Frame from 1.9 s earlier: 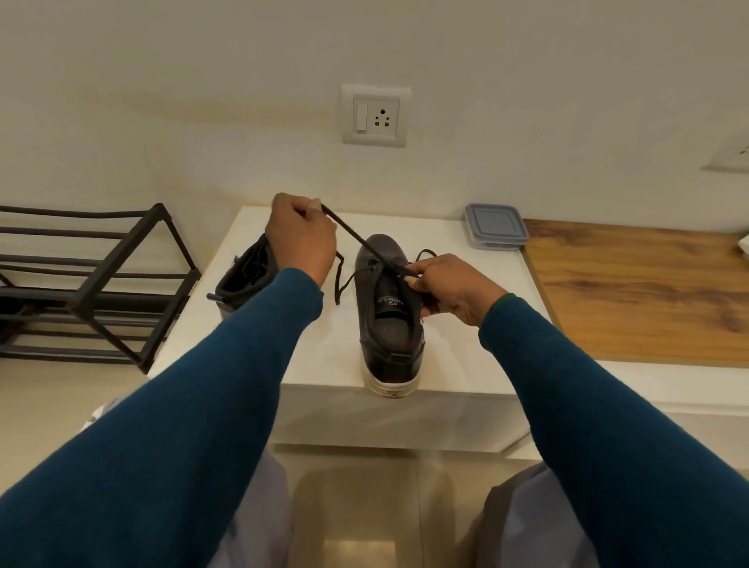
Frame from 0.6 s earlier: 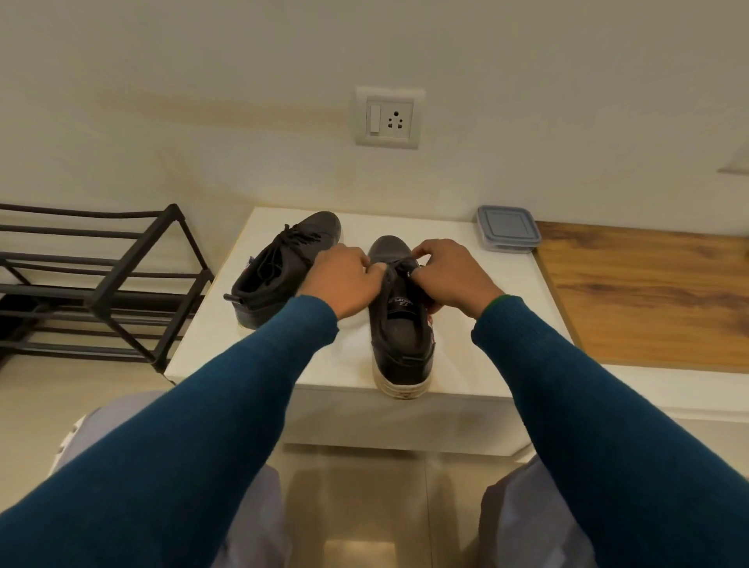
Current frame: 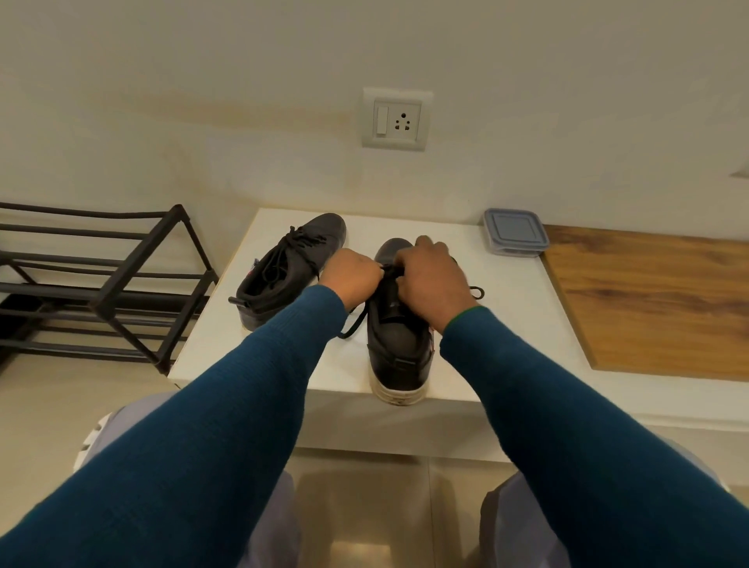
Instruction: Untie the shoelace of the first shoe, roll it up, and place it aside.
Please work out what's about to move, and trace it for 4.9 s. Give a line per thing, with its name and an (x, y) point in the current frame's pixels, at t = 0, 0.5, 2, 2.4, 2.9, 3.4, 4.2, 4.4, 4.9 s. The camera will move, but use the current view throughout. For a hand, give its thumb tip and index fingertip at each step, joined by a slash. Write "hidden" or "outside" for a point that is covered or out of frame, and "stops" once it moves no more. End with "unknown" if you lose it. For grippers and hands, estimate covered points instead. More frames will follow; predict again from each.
black shoelace: (390, 272) hidden (396, 266) (455, 275) (411, 277) (395, 271) (432, 279) (430, 291) (415, 277)
left hand: (371, 269)/(377, 275) (373, 270)/(378, 273) (368, 270)/(376, 274) (373, 273)/(379, 278) (372, 271)/(375, 275) (369, 270)/(373, 275) (356, 265)/(361, 277) (363, 275)/(359, 283) (399, 280)/(402, 262)

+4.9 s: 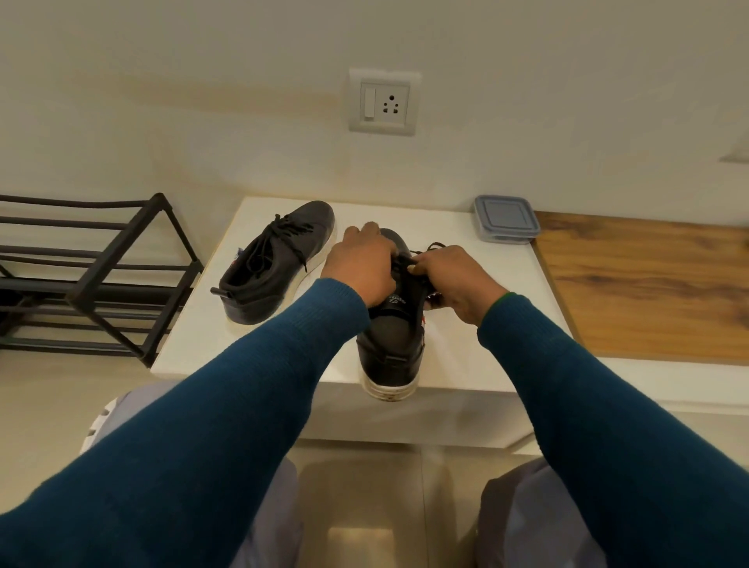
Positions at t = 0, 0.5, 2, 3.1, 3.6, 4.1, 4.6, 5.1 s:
black sneaker with white sole: (392, 319) (393, 318) (394, 319) (390, 315) (391, 316) (380, 309) (368, 309) (367, 304)
black shoelace: (404, 265) (406, 260) (333, 260) (351, 264) (398, 262) (448, 260) (476, 276) (467, 268)
left hand: (387, 268)/(391, 249) (378, 245)/(374, 225) (397, 244)/(403, 246) (317, 250)/(317, 257) (382, 264)/(364, 248) (346, 264)/(359, 241) (350, 254)/(360, 243) (353, 253)/(358, 242)
right hand: (415, 270)/(405, 273) (425, 272)/(412, 275) (429, 273)/(413, 273) (424, 275)/(414, 283) (411, 259)/(408, 254) (450, 232)/(442, 237) (465, 221)/(466, 234) (476, 212)/(472, 212)

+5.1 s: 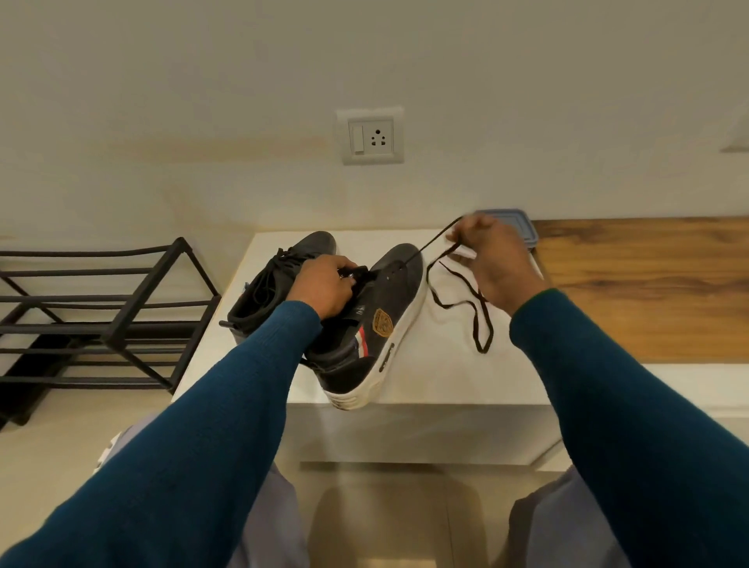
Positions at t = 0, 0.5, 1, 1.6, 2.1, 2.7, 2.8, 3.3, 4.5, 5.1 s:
black sneaker with white sole: (369, 326) (371, 333) (366, 323) (365, 328) (360, 332) (356, 342) stops
black shoelace: (456, 285) (455, 315) (465, 271) (446, 299) (470, 286) (452, 301) (455, 306) (418, 326) (447, 280) (396, 260)
left hand: (351, 278)/(356, 267) (354, 280)/(359, 266) (338, 277)/(349, 263) (341, 280)/(354, 267) (341, 280)/(344, 268) (394, 252)/(410, 255) (389, 255)/(410, 263) (347, 220)/(366, 208) (342, 207)/(362, 211) (391, 233)/(408, 269)
right hand: (460, 231)/(455, 231) (426, 261)/(435, 279) (518, 191)/(511, 194) (424, 261)/(417, 269) (470, 198)/(461, 223) (409, 232)/(413, 250) (410, 240)/(417, 248) (363, 274)/(372, 292) (358, 276)/(365, 289) (409, 241)/(410, 259)

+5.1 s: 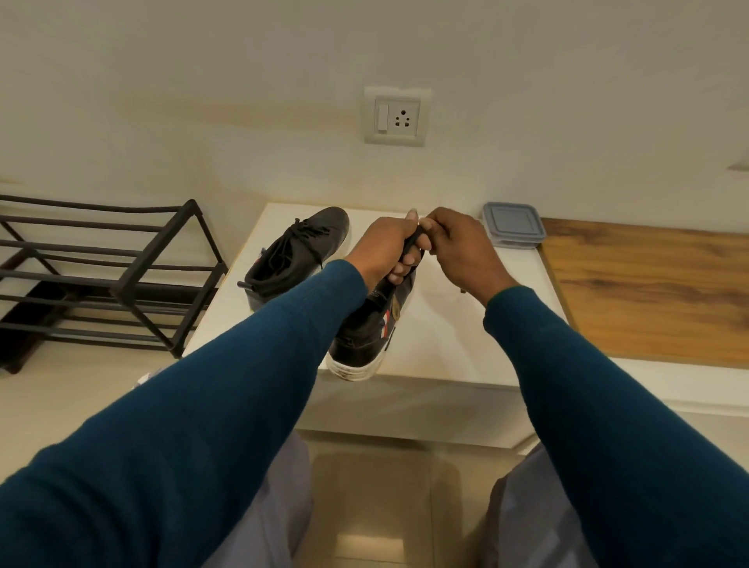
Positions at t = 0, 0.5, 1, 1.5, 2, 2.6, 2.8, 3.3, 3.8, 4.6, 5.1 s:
black shoelace: (415, 238) (449, 279) (422, 235) (423, 224) (442, 228) (412, 218) (393, 214) (402, 226) (402, 227) (444, 222) (447, 215)
left hand: (414, 211)/(427, 247) (408, 191)/(420, 220) (418, 195)/(442, 229) (404, 190)/(437, 210) (423, 191)/(424, 225) (397, 181)/(426, 200) (377, 180)/(405, 188) (385, 201)/(411, 204) (393, 212)/(415, 209) (395, 204)/(411, 203) (380, 202)/(400, 203)
right hand: (429, 221)/(428, 239) (416, 223)/(417, 236) (437, 248)/(422, 249) (412, 256)/(420, 275) (425, 224)/(425, 234) (429, 236)/(422, 249) (408, 240)/(404, 253) (410, 226)/(414, 218) (408, 239)/(400, 238) (460, 223)/(460, 221) (460, 221)/(458, 229)

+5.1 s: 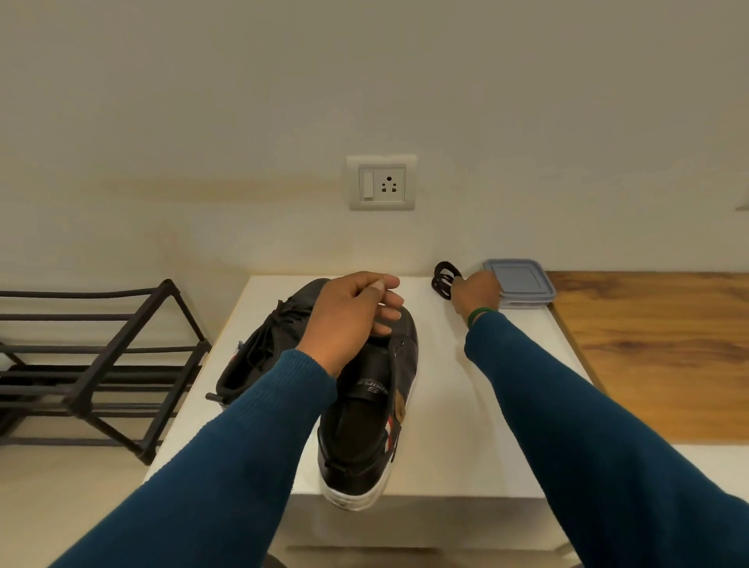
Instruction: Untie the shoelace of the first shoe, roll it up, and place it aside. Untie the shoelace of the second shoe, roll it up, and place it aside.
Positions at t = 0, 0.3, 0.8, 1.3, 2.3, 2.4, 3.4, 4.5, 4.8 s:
black sneaker with white sole: (367, 405) (367, 405) (323, 428) (230, 405) stops
black sneaker with white sole: (272, 343) (291, 355) (264, 335) (283, 272) (384, 390) (384, 390) (378, 389) stops
black shoelace: (289, 314) (283, 307) (271, 294) (300, 230) (392, 340) (393, 337) (383, 340) stops
left hand: (372, 285)/(395, 284) (313, 313)/(310, 304) (250, 345)/(235, 349) (293, 294)/(274, 302) (374, 363)/(369, 346) (376, 363)/(375, 331) (311, 339)/(307, 351) (350, 343)/(348, 354) (365, 336)/(369, 351)
right hand: (461, 285)/(459, 293) (424, 307)/(440, 303) (351, 344)/(366, 337) (356, 315)/(365, 320) (408, 352)/(406, 358) (409, 343)/(407, 353) (459, 320)/(455, 329) (409, 336)/(408, 351) (388, 336)/(387, 343)

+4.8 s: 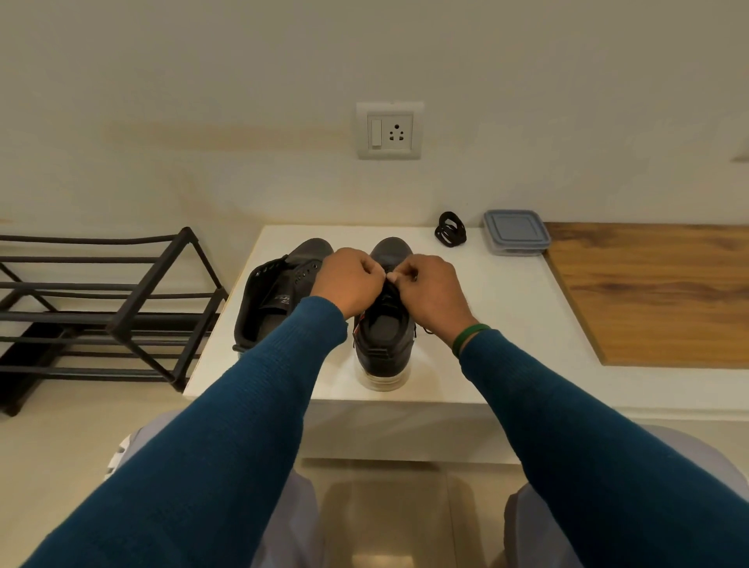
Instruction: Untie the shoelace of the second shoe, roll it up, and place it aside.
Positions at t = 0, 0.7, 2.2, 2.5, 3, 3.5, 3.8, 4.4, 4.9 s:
black shoelace: (389, 279) (415, 269) (398, 272) (378, 279) (397, 277) (418, 276) (399, 276) stops
left hand: (373, 269)/(377, 283) (365, 272)/(376, 275) (362, 291)/(372, 288) (365, 288)/(370, 287) (365, 288)/(372, 285) (368, 288)/(381, 267) (386, 272)/(390, 270) (389, 277)/(390, 275) (393, 277)/(392, 267)
right hand: (394, 270)/(393, 276) (499, 178)/(500, 174) (435, 256)/(426, 264) (389, 276)/(390, 261) (424, 255)/(436, 231) (435, 259)/(441, 263) (393, 285)/(393, 288) (404, 273)/(404, 282) (409, 270)/(408, 284)

